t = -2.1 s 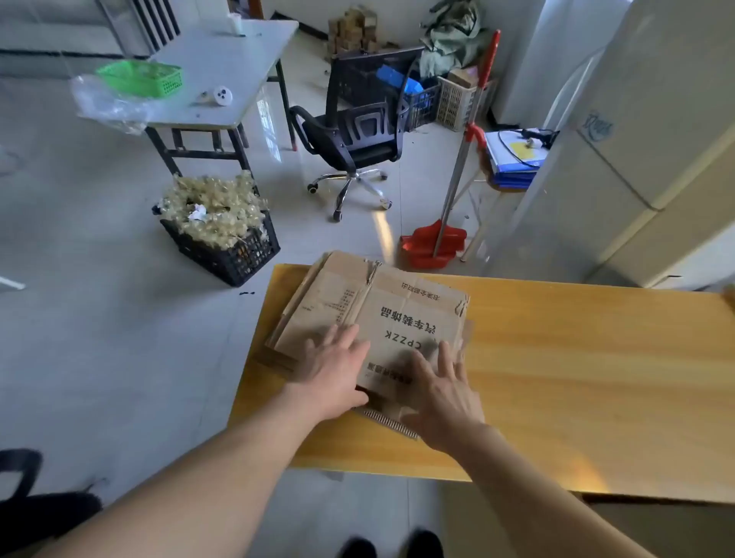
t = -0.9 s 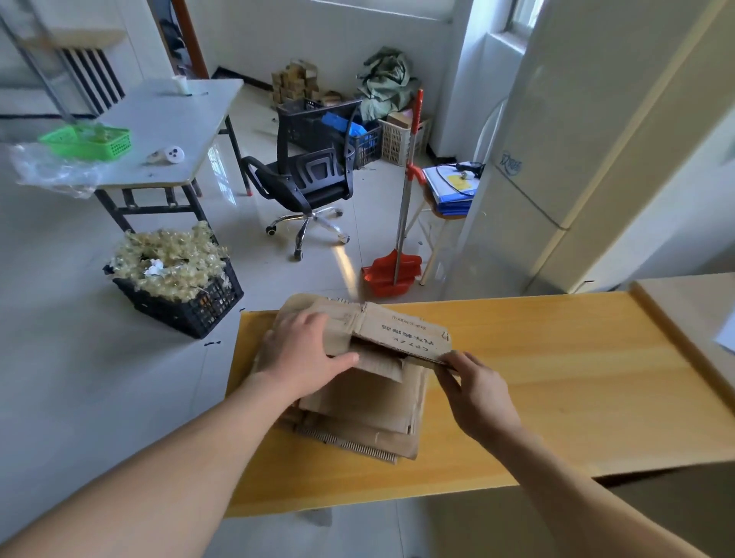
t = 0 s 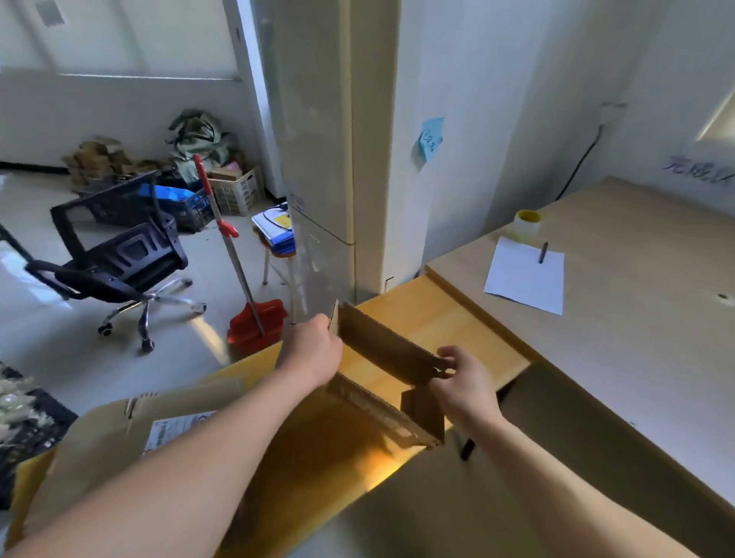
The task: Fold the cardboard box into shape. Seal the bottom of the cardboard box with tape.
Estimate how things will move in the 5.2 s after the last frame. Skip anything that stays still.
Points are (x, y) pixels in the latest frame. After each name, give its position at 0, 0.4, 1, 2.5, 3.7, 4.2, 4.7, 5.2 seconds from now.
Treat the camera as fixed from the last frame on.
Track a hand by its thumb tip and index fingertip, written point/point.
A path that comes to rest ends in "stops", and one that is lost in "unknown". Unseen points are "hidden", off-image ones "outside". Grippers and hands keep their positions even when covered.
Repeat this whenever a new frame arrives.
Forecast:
small brown cardboard box: (385, 374) (558, 339) outside (728, 348) (719, 355) (731, 357) outside outside
left hand: (329, 332)/(327, 339) (496, 298)/(496, 298) (673, 292)/(673, 290) (722, 316)/(713, 287) (727, 318)/(716, 312) outside/(725, 328) outside outside
right hand: (431, 380)/(435, 351) (639, 317)/(641, 314) outside outside outside outside outside outside

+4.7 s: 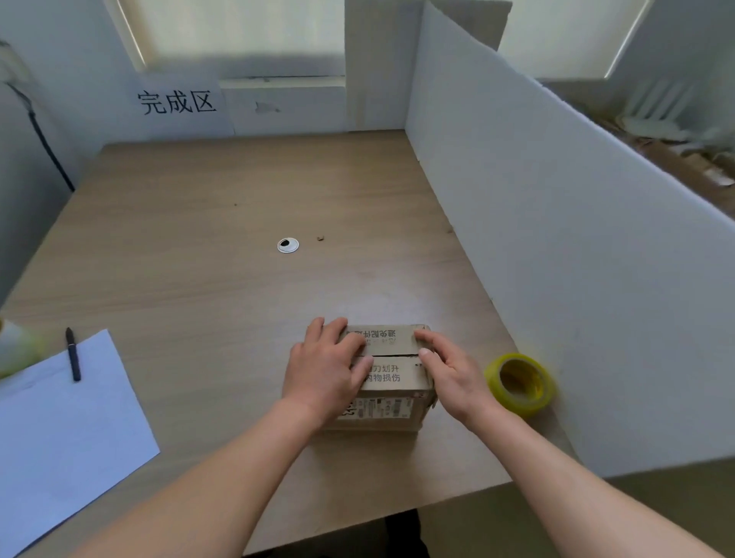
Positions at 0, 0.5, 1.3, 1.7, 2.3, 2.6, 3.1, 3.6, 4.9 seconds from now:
small brown cardboard box: (379, 374) (396, 376) (405, 384) (375, 374) (333, 391) (323, 417) stops
yellow tape roll: (520, 382) (526, 384) (524, 375) (429, 318) (338, 332) (331, 333) (328, 325) (328, 320) (293, 362)
left hand: (369, 356)/(360, 345) (401, 355)/(387, 344) (420, 410)/(389, 350) (387, 401)/(357, 344) (297, 318)/(295, 304) (304, 310)/(313, 303) (304, 299)/(309, 307) (263, 326)/(268, 336) (224, 380)/(231, 388)
right hand: (422, 347)/(410, 330) (528, 409)/(524, 396) (524, 381)/(529, 377) (453, 310)/(441, 314) (351, 343)/(341, 324) (345, 339)/(333, 329) (342, 338)/(326, 316) (342, 316)/(348, 310) (310, 363)/(307, 346)

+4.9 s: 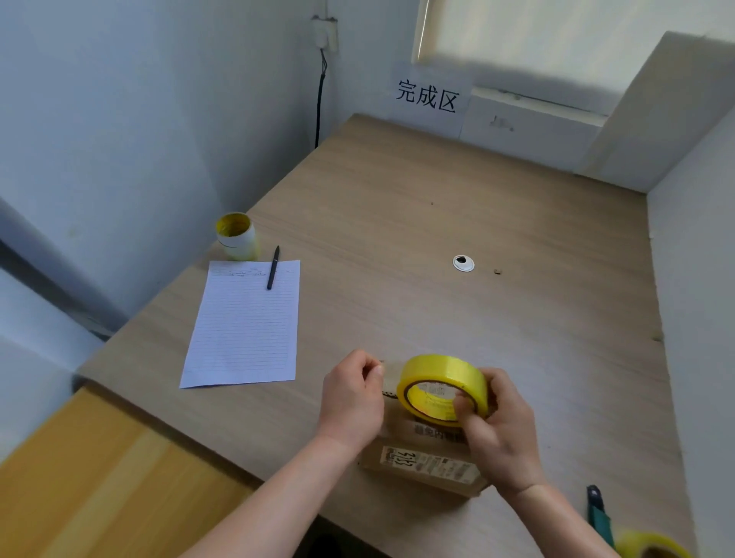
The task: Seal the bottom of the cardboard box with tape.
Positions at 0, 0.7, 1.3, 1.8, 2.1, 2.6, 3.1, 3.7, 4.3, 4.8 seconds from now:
small brown cardboard box: (423, 443) (423, 443) (423, 443) (423, 443) (423, 443) (423, 443) (419, 473) (426, 461) stops
yellow tape roll: (442, 390) (426, 395) (418, 432) (416, 445) (416, 446) (415, 444) (428, 443) (543, 481) (542, 483) (547, 486)
left hand: (374, 367)/(378, 378) (348, 388)/(356, 398) (351, 422)/(358, 430) (345, 435)/(354, 442) (353, 433)/(354, 434) (344, 410)/(356, 399) (376, 418)/(386, 407) (380, 426)/(389, 409) (414, 511)/(400, 410) (418, 512)/(403, 413)
right hand: (456, 400)/(463, 384) (442, 405)/(452, 385) (434, 441)/(445, 416) (437, 454)/(444, 426) (428, 458)/(442, 428) (425, 454)/(440, 426) (441, 461)/(451, 443) (522, 455)/(536, 464) (523, 453)/(517, 436) (518, 457)/(519, 440)

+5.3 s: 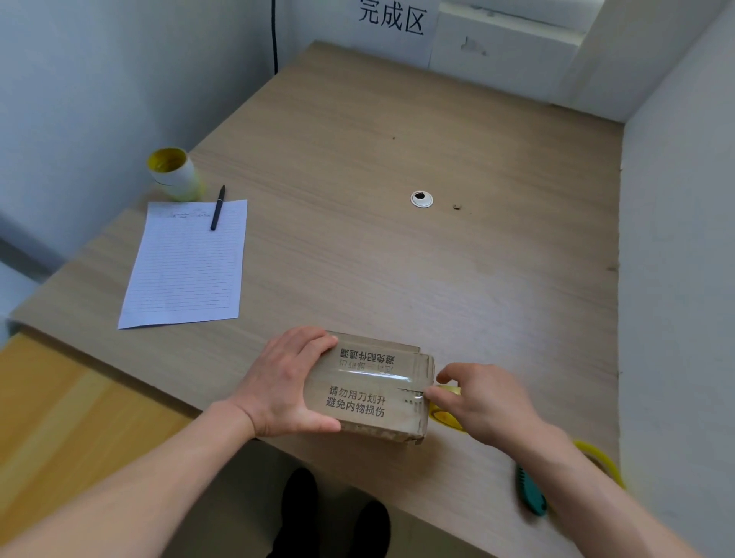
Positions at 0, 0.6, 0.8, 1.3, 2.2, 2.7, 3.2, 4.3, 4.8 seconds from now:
small brown cardboard box: (365, 385) (353, 365) (357, 338) (395, 302) (393, 291) (393, 304) stops
yellow tape roll: (457, 408) (443, 430) (402, 435) (341, 391) (346, 383) stops
green utility knife: (529, 486) (529, 486) (529, 486) (529, 486) (529, 486) (529, 486) (485, 454) (430, 379) (414, 385)
left hand: (339, 427)/(332, 341) (362, 405)/(383, 354) (345, 371)/(371, 327) (361, 343)/(389, 327) (361, 355)/(362, 359) stops
right hand: (424, 379)/(437, 373) (407, 388)/(416, 363) (384, 378)/(409, 374) (365, 352)/(396, 311) (368, 328)/(382, 302) (476, 392)/(495, 368) (485, 473)/(487, 435) (430, 391)/(441, 356) (423, 406)/(420, 382)

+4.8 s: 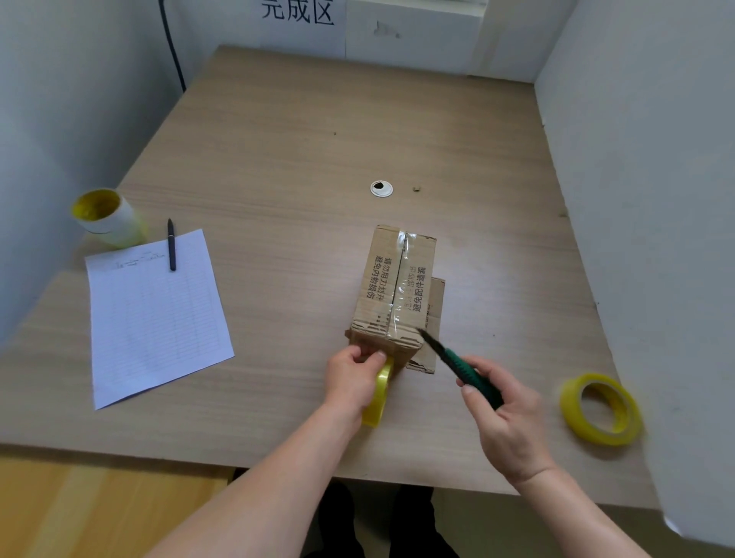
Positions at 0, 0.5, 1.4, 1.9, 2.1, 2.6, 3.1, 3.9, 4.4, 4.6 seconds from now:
yellow tape roll: (376, 391) (378, 401) (376, 397) (373, 393) (376, 394) (378, 395) (378, 396) (362, 403) (394, 381) (428, 371)
green utility knife: (464, 370) (434, 388) (418, 372) (462, 389) (487, 377) (493, 379) (486, 374) (491, 366) stops
left hand: (387, 353)/(385, 359) (382, 356)/(380, 365) (378, 351)/(373, 363) (378, 350)/(372, 361) (381, 351)/(374, 363) (383, 352)/(378, 362) (381, 353)/(377, 366) (377, 358)/(376, 366) (402, 333)/(403, 338) (432, 341)/(432, 348)
right hand: (467, 387)/(459, 365) (443, 397)/(432, 370) (430, 381)/(421, 358) (471, 409)/(460, 379) (484, 402)/(487, 371) (484, 397)/(486, 374) (469, 389)/(487, 358) (388, 352)/(395, 323) (415, 376)/(426, 332) (427, 380)/(433, 329)

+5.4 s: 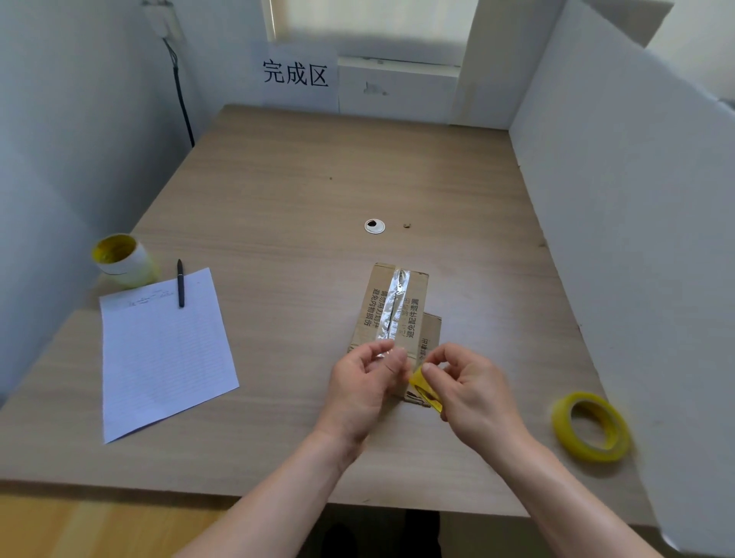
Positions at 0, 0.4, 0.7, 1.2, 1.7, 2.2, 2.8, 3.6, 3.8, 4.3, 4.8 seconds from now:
small brown cardboard box: (394, 319) (394, 319) (394, 319) (394, 319) (394, 319) (394, 319) (395, 320) (376, 328) (376, 324) (372, 337) (371, 339)
yellow tape roll: (432, 389) (420, 394) (427, 432) (433, 372) (442, 369) (444, 369) (436, 371) (444, 375) (451, 368) (447, 328) (451, 331)
green utility knife: (467, 372) (467, 372) (467, 372) (467, 372) (467, 372) (467, 372) (467, 372) (467, 372) (467, 372) (467, 372) (510, 389)
left hand: (405, 351)/(399, 347) (408, 373)/(406, 384) (369, 383)/(367, 402) (353, 347)/(351, 359) (355, 347)/(355, 351) (353, 333)/(350, 322) (379, 360)/(382, 332) (420, 389)/(420, 351) (432, 377)/(425, 330) (436, 355)/(436, 340) (434, 350)/(435, 341)
right hand: (423, 362)/(422, 366) (408, 378)/(409, 383) (420, 423)/(412, 375) (405, 362)/(409, 332) (407, 367)/(414, 355) (407, 373)/(412, 354) (412, 386)/(408, 350) (444, 393)/(442, 384) (449, 381)/(448, 371) (439, 356)/(456, 349) (483, 434)/(504, 414)

